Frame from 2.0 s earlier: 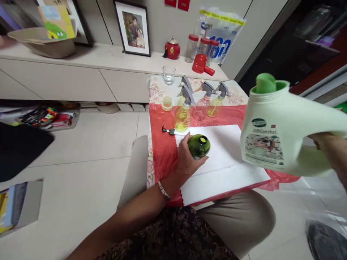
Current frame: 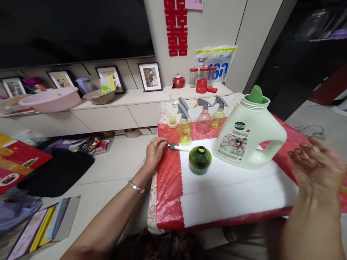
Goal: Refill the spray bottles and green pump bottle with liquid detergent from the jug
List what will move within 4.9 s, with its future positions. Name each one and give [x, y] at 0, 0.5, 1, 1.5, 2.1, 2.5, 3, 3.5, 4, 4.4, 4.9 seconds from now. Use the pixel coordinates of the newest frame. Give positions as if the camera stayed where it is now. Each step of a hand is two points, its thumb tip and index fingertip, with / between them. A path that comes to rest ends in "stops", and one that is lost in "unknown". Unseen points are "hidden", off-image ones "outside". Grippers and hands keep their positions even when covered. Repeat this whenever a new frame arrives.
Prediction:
black pump head with tube: [171, 146] [158, 121] [193, 126] [201, 139] [204, 144] [203, 144] [203, 145] [202, 147] [202, 146] stops
left hand: [165, 141]/[168, 140] [144, 103]/[147, 95] [195, 118]/[205, 107] [205, 143]/[219, 139] [195, 149]/[192, 136] [201, 152]/[199, 145] [199, 153]/[197, 144] [202, 157]/[197, 143] [202, 158]/[199, 144] [200, 154]/[196, 144] [200, 151]/[196, 143]
right hand: [306, 152]/[311, 140] [307, 152]/[313, 140] [318, 154]/[325, 140] [302, 150]/[308, 130] [214, 152]/[211, 141] [207, 151]/[202, 143] [205, 151]/[200, 144] [202, 153]/[202, 146] [204, 152]/[201, 145] stops

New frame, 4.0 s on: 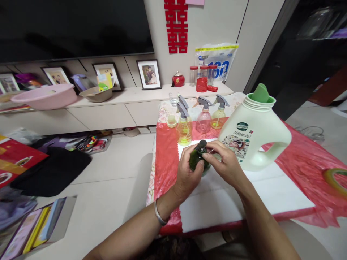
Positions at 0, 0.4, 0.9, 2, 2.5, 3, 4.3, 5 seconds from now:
round green bottle: [199, 160] [199, 161] [199, 161] [200, 161] [199, 161] [199, 161] [203, 159] [250, 174]
black pump head with tube: [202, 147] [201, 146] [200, 145] [203, 145] [203, 144] [203, 144] [214, 142] [285, 138]
left hand: [202, 160]/[199, 145] [200, 155]/[196, 146] [200, 153]/[196, 144] [202, 154]/[198, 145] [203, 154]/[199, 147] [203, 154]/[199, 147] [209, 172]/[198, 148] [229, 185]/[247, 168]

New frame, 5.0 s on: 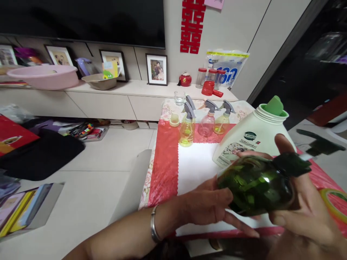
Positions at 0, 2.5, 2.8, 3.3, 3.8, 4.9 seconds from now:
round green bottle: [256, 186] [283, 127] stops
black pump head with tube: [306, 155] [287, 119] stops
yellow spray bottle: [187, 133] [187, 133] [187, 133] [186, 129] [197, 149] [205, 201]
grey trigger spray head: [189, 111] [189, 111] [189, 111] [188, 110] [198, 126] [206, 161]
left hand: [237, 195]/[252, 179] [226, 191]/[234, 183] [229, 183]/[229, 173] [193, 138]/[179, 121] [204, 159]/[193, 139] [200, 175]/[214, 169]

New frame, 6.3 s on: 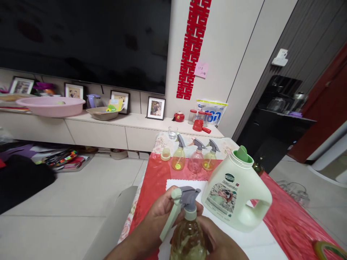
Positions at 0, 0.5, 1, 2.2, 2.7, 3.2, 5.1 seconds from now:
yellow spray bottle: [188, 240] [184, 227] [192, 212] [192, 209] [192, 209] [192, 209] [200, 202]
grey trigger spray head: [185, 200] [177, 185] [152, 160] hidden [166, 173] stops
left hand: [188, 209]/[190, 201] [185, 199]/[179, 186] [156, 162]/[154, 165] [182, 176]/[181, 173] unknown
right hand: outside/[178, 221] [183, 258]/[178, 202] [190, 228]/[191, 193] [261, 212]/[266, 193] unknown

